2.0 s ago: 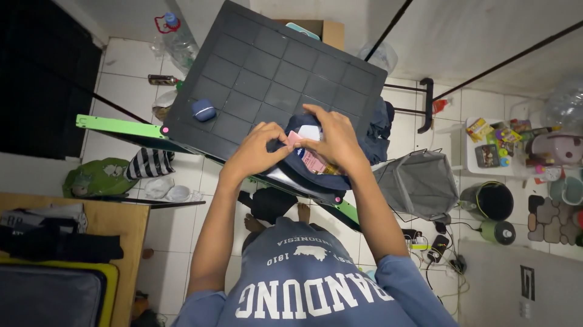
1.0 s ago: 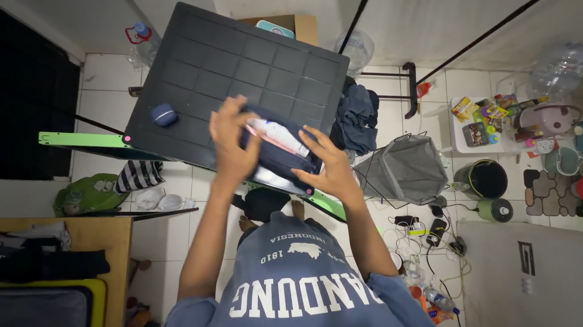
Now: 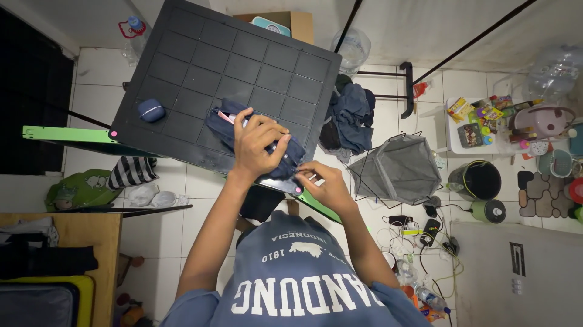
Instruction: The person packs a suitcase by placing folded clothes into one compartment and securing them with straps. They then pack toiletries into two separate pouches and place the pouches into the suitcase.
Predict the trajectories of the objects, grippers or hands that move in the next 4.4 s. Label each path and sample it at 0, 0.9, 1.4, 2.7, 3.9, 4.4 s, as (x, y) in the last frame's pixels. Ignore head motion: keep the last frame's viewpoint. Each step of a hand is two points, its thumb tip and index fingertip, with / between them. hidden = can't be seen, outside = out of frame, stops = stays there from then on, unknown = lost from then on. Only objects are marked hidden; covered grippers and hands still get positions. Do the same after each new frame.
navy blue toiletry pouch: (255, 141) (256, 141) (257, 144) (247, 138) (234, 174) (162, 263)
left hand: (288, 135)/(284, 140) (287, 139)/(284, 140) (296, 163)/(286, 145) (277, 149)/(266, 150) (222, 194)/(232, 171) (161, 279)/(171, 242)
right hand: (297, 177)/(300, 167) (296, 177)/(302, 173) (283, 155)/(287, 150) (265, 168)/(281, 142) (261, 198)/(268, 179) (195, 291)/(191, 286)

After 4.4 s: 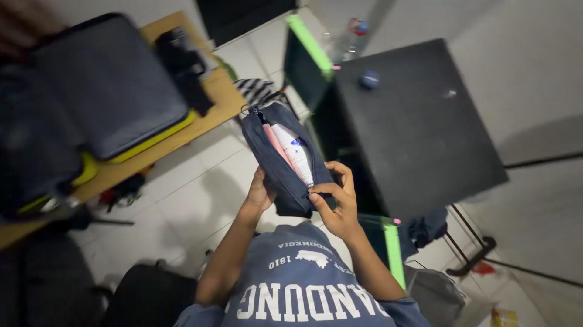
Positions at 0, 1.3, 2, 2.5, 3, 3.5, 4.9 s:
navy blue toiletry pouch: (286, 159) (130, 127) (124, 94) (116, 92) (119, 94) (127, 99) (113, 85)
left hand: (259, 167)/(278, 155) (104, 130)/(117, 127) (91, 78)/(106, 82) (98, 65)/(101, 71) (103, 69)/(104, 72) (117, 71)/(106, 70) (124, 64)/(118, 58)
right hand: (309, 196)/(312, 191) (136, 138)/(141, 114) (110, 73)/(128, 67) (99, 66)/(112, 57) (99, 63)/(119, 58) (118, 66)/(125, 62) (111, 85)/(109, 81)

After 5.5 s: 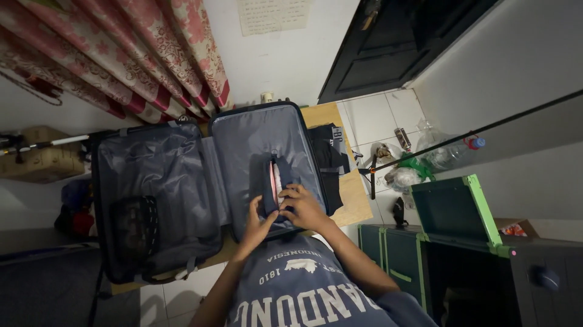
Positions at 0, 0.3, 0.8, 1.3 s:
left hand: (274, 211)/(263, 197) (277, 205)/(262, 191) (285, 199)/(265, 171) (281, 203)/(266, 178)

